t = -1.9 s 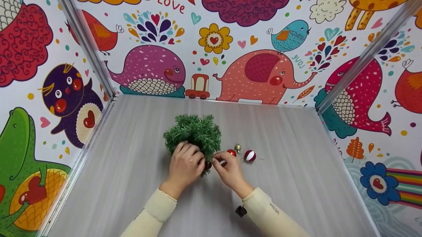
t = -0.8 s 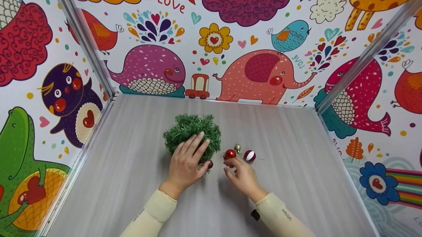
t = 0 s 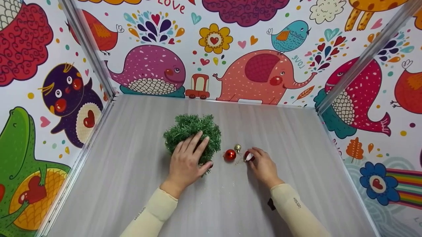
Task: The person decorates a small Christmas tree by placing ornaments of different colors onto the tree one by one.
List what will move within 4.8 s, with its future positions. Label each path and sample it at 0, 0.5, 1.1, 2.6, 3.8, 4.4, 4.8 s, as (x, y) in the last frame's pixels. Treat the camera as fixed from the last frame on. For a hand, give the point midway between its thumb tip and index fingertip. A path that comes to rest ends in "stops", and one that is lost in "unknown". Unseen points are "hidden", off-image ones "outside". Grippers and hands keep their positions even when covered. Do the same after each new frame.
left hand: (210, 153) (210, 151) (206, 153) (191, 153) stops

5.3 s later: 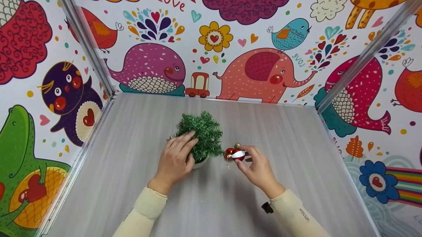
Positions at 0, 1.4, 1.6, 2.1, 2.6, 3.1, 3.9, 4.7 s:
red and white striped ball ornament: (239, 155) (216, 160) (215, 160) (215, 161) (214, 163) (210, 168) (208, 170) (204, 165)
left hand: (193, 149) (203, 164) (202, 163) (204, 166) (199, 162) (199, 162) (201, 162) (199, 158)
right hand: (237, 158) (215, 162) (215, 162) (215, 164) (215, 166) (210, 169) (205, 168) (208, 157)

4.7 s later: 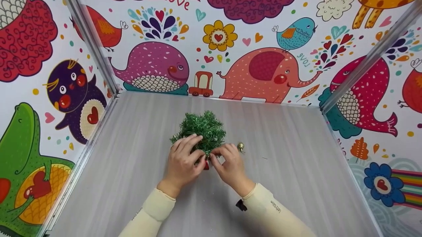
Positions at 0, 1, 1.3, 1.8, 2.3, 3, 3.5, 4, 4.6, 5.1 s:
right hand: (211, 157) (210, 156) (209, 158) (209, 158) (211, 157) (218, 161) (230, 163) (240, 163) (236, 155) (232, 155)

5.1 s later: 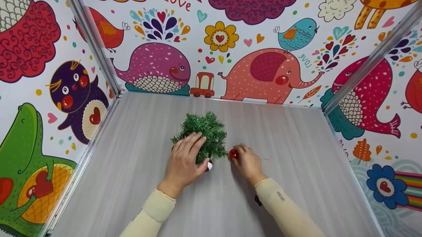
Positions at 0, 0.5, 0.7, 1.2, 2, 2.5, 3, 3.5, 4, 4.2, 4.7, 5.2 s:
left hand: (206, 151) (207, 151) (206, 150) (201, 150) (195, 150) (193, 150) (190, 149) (186, 149) (183, 147) stops

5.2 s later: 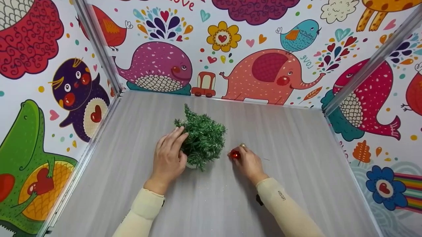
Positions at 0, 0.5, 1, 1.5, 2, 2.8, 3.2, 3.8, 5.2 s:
shiny red ball ornament: (235, 155) (235, 153) (234, 154) (229, 155) (219, 157) (215, 157) (215, 157) (208, 160) (209, 157)
left hand: (183, 145) (184, 145) (188, 144) (195, 147) (200, 157) (201, 158) (198, 158) (200, 156) (201, 150)
right hand: (235, 158) (235, 156) (234, 157) (229, 159) (219, 160) (217, 161) (216, 161) (209, 162) (211, 149)

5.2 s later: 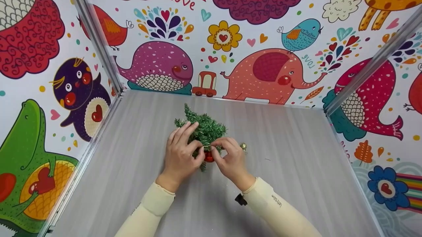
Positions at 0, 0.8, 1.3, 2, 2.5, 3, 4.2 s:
right hand: (212, 149) (210, 150) (210, 149) (211, 150) (220, 150) (231, 153) (250, 154)

